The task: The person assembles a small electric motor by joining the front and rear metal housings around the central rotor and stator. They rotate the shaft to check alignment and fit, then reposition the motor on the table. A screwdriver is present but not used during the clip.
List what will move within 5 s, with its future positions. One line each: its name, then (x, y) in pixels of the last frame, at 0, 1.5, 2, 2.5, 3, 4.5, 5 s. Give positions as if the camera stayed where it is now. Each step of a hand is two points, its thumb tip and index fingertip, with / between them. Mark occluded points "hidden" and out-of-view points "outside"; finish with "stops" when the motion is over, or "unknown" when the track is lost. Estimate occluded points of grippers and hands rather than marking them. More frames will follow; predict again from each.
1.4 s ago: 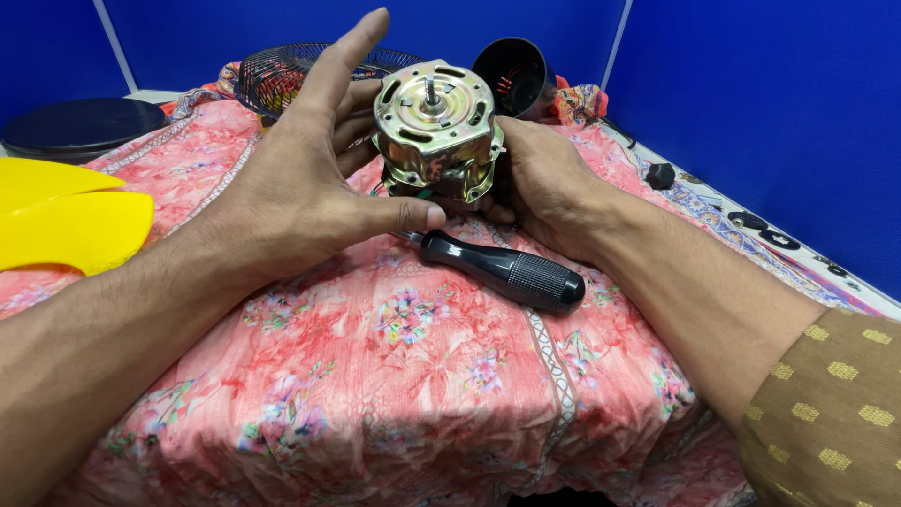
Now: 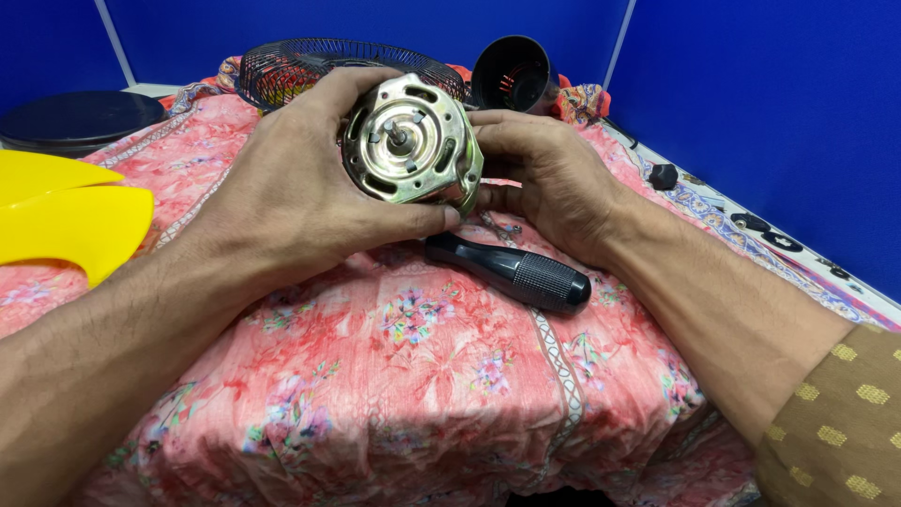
small metal electric fan motor: (414, 142) (441, 139) (448, 145) (449, 142) (436, 124) (425, 123) (420, 119)
left hand: (440, 224)/(406, 86) (422, 172)/(393, 83) (411, 125)/(418, 129) (410, 135)/(413, 104) (395, 131)/(382, 99) (431, 182)/(374, 78) (430, 182)/(366, 93)
right hand: (476, 136)/(444, 129) (467, 165)/(458, 104) (468, 172)/(456, 99) (475, 158)/(468, 93) (475, 118)/(498, 106) (493, 95)/(469, 109) (485, 98)/(464, 111)

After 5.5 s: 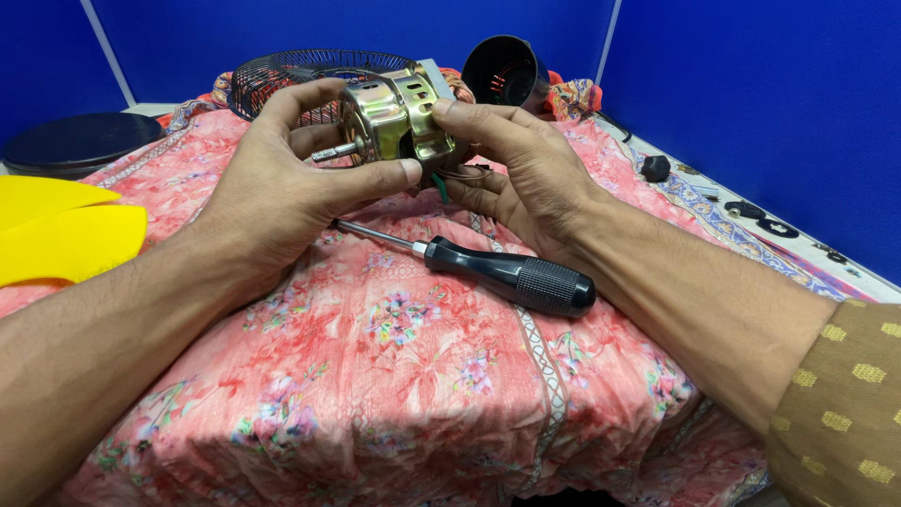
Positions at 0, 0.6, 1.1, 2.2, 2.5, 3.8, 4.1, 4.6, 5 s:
small metal electric fan motor: (404, 123) (409, 129) (409, 133) (414, 141) (429, 127) (418, 138) (418, 141) (432, 155) (431, 166)
left hand: (401, 176)/(343, 88) (379, 163)/(352, 90) (388, 171)/(364, 86) (348, 88)/(398, 122) (400, 161)/(371, 79) (394, 117)/(375, 154) (382, 123)/(385, 160) (405, 201)/(370, 112) (405, 240)/(383, 112)
right hand: (454, 110)/(451, 115) (425, 153)/(417, 96) (442, 121)/(424, 114) (460, 97)/(426, 128) (478, 77)/(441, 120) (459, 125)/(437, 112) (455, 164)/(450, 95) (462, 207)/(437, 108) (457, 229)/(438, 106)

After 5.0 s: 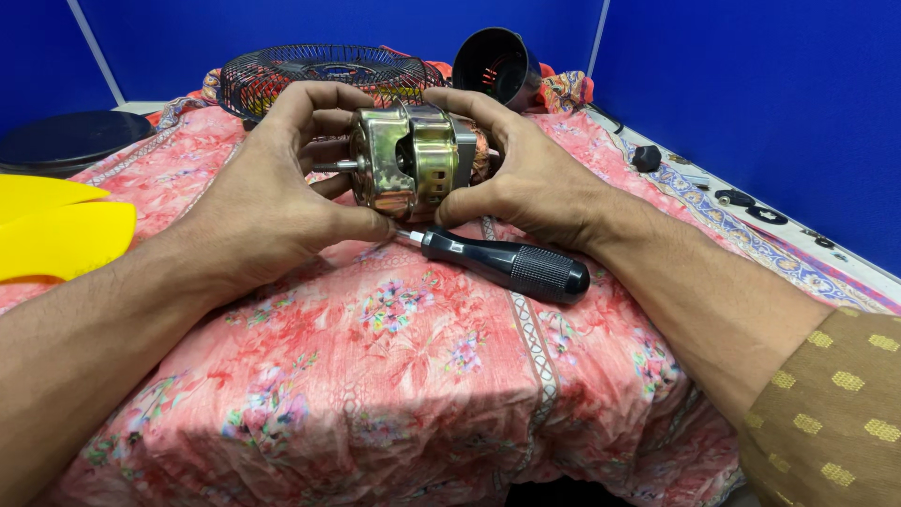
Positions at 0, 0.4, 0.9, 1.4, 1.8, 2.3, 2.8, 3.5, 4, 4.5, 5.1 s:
small metal electric fan motor: (415, 159) (412, 156) (420, 143) (419, 145) (422, 153) (418, 150) (409, 145) (404, 118) (402, 133) (416, 129) (410, 132)
left hand: (390, 235)/(366, 105) (368, 157)/(354, 85) (385, 152)/(385, 109) (402, 217)/(378, 89) (408, 226)/(391, 98) (402, 230)/(383, 101) (396, 222)/(382, 102) (402, 201)/(362, 68) (414, 213)/(373, 62) (417, 195)/(359, 46) (377, 141)/(411, 114)
right hand: (443, 222)/(422, 99) (429, 194)/(435, 97) (451, 131)/(436, 104) (461, 114)/(433, 127) (456, 111)/(425, 125) (450, 117)/(426, 108) (448, 134)/(414, 85) (461, 93)/(413, 107) (452, 94)/(407, 119) (434, 132)/(421, 114) (440, 128)/(391, 125)

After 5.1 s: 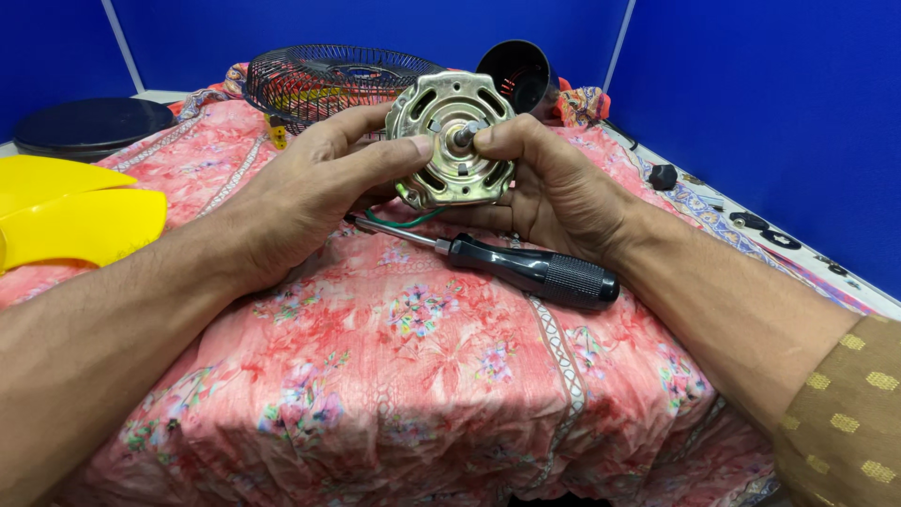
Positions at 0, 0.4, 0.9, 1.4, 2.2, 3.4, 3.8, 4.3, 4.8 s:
small metal electric fan motor: (449, 139) (427, 142) (398, 154) (399, 154) (430, 158) (445, 158) (432, 161) (427, 158) (405, 147)
left hand: (422, 148)/(447, 121) (395, 118)/(381, 98) (409, 151)/(326, 54) (438, 188)/(338, 56) (391, 191)/(382, 66) (431, 190)/(376, 92) (403, 176)/(366, 70) (472, 210)/(372, 68) (433, 158)/(316, 57)
right hand: (481, 137)/(428, 132) (459, 136)/(431, 148) (449, 177)/(429, 150) (455, 188)/(450, 107) (473, 128)/(455, 112) (496, 105)/(481, 197) (479, 107)/(469, 169) (472, 112)/(477, 170) (460, 144)/(447, 129)

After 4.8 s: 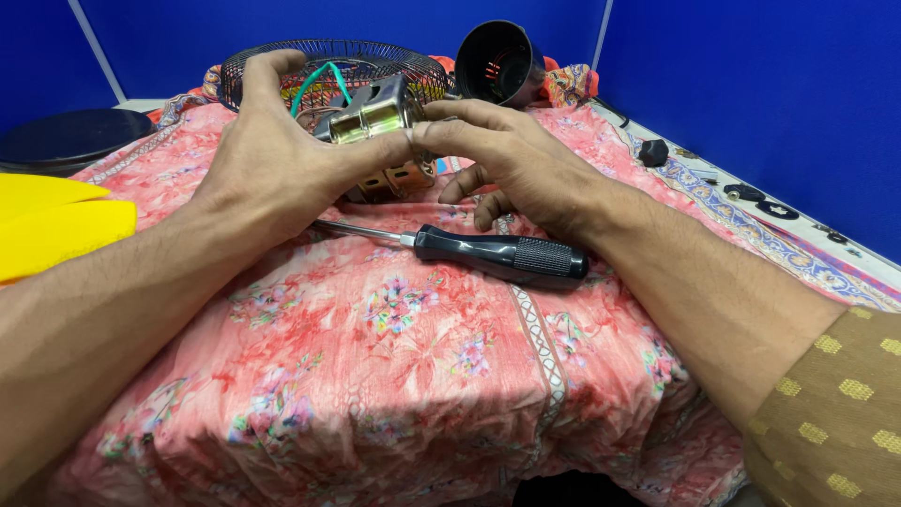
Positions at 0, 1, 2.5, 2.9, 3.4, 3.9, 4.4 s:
small metal electric fan motor: (376, 138) (388, 142) (409, 133) (395, 139) (384, 133) (390, 125) (377, 124)
left hand: (405, 147)/(279, 49) (384, 113)/(315, 81) (260, 188)/(260, 132) (315, 164)/(317, 110) (304, 189)/(314, 113) (405, 203)/(352, 48) (407, 184)/(340, 81)
right hand: (429, 131)/(421, 116) (405, 200)/(415, 94) (413, 186)/(427, 79) (405, 204)/(425, 78) (390, 212)/(386, 94) (392, 197)/(388, 78) (401, 200)/(404, 84)

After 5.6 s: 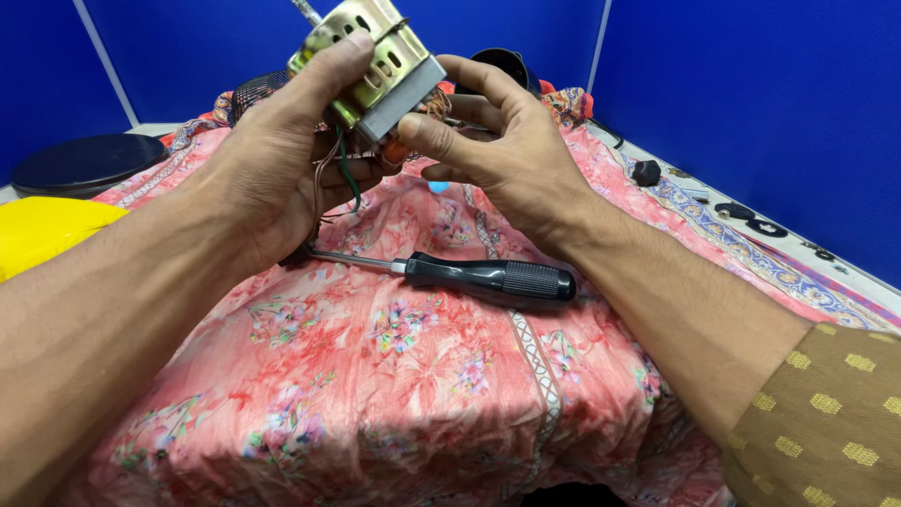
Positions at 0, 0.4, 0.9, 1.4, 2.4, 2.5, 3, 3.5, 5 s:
small metal electric fan motor: (373, 70) (388, 91) (414, 131) (410, 150) (378, 151) (379, 154) (399, 161) (407, 163) (365, 130)
left hand: (358, 44)/(392, 81) (350, 22)/(420, 83) (346, 9)/(402, 106) (404, 137)/(408, 146) (399, 146)/(311, 79) (398, 151)/(323, 95) (352, 122)/(372, 144) (369, 160)/(380, 121) (360, 140)/(335, 94)
right hand: (416, 130)/(430, 68) (409, 113)/(439, 63) (426, 104)/(430, 81) (441, 83)/(408, 128) (395, 187)/(395, 121) (394, 203)/(415, 115) (431, 157)/(418, 128) (447, 147)/(429, 128) (434, 107)/(430, 136)

